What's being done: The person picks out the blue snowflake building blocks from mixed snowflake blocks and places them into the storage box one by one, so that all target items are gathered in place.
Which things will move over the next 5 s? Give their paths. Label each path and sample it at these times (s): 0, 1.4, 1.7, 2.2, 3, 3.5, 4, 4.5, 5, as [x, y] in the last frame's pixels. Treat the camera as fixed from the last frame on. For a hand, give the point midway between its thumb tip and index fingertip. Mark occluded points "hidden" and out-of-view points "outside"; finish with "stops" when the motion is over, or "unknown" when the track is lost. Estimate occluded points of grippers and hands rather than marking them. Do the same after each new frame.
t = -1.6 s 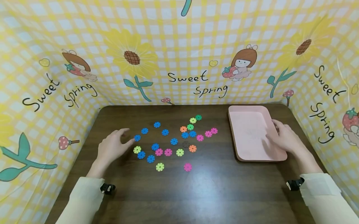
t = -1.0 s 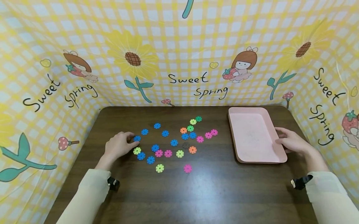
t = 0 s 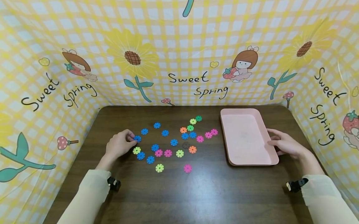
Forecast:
blue snowflake block: [138, 139] [218, 142] [233, 147] [236, 154] stops
left hand: [131, 139] [209, 140] [224, 145] [228, 151] [226, 147] [199, 145] [164, 143] [149, 145] [150, 148]

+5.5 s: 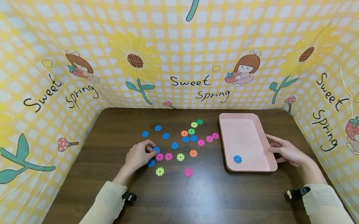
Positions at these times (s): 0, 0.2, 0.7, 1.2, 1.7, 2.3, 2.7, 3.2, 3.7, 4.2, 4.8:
blue snowflake block: [156, 150] [157, 150] [172, 143] [206, 138] [232, 142] [235, 146] stops
left hand: [151, 149] [152, 147] [167, 140] [200, 136] [226, 139] [229, 145] [231, 146] [229, 147] [214, 149] [185, 148] [153, 154]

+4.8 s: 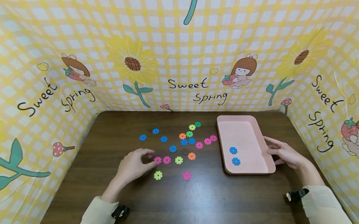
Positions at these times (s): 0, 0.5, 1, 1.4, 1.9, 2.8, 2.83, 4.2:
blue snowflake block: [149, 167] [149, 167] [148, 165] [147, 165] [149, 164] [190, 144] [192, 144] [232, 141]
left hand: [151, 157] [145, 167] [144, 166] [144, 165] [145, 164] [185, 145] [187, 145] [226, 140]

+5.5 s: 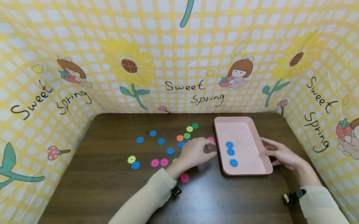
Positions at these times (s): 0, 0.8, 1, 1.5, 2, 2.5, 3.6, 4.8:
blue snowflake block: [136, 165] [136, 165] [136, 165] [136, 165] [136, 165] [136, 165] [138, 166] [196, 138]
left hand: [209, 149] [164, 155] [153, 155] [138, 162] [135, 164] [133, 165] [136, 165] [191, 139]

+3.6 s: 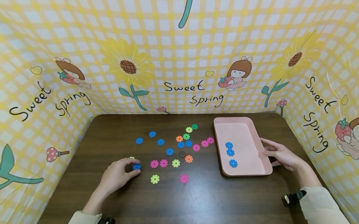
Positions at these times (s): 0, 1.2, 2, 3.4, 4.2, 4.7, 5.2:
blue snowflake block: [137, 167] [195, 139] [225, 135] [227, 138] stops
left hand: [135, 166] [190, 139] [220, 134] [209, 138] [159, 136] [138, 136] [136, 140]

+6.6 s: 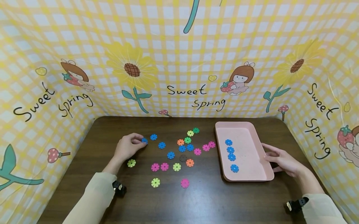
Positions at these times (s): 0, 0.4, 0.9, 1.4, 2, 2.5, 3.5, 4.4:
blue snowflake block: [144, 141] [153, 136] [174, 133] [202, 133] [223, 132] [228, 134] [226, 137] [226, 137]
left hand: [140, 140] [147, 137] [169, 133] [196, 133] [217, 131] [221, 133] [216, 133] [177, 137]

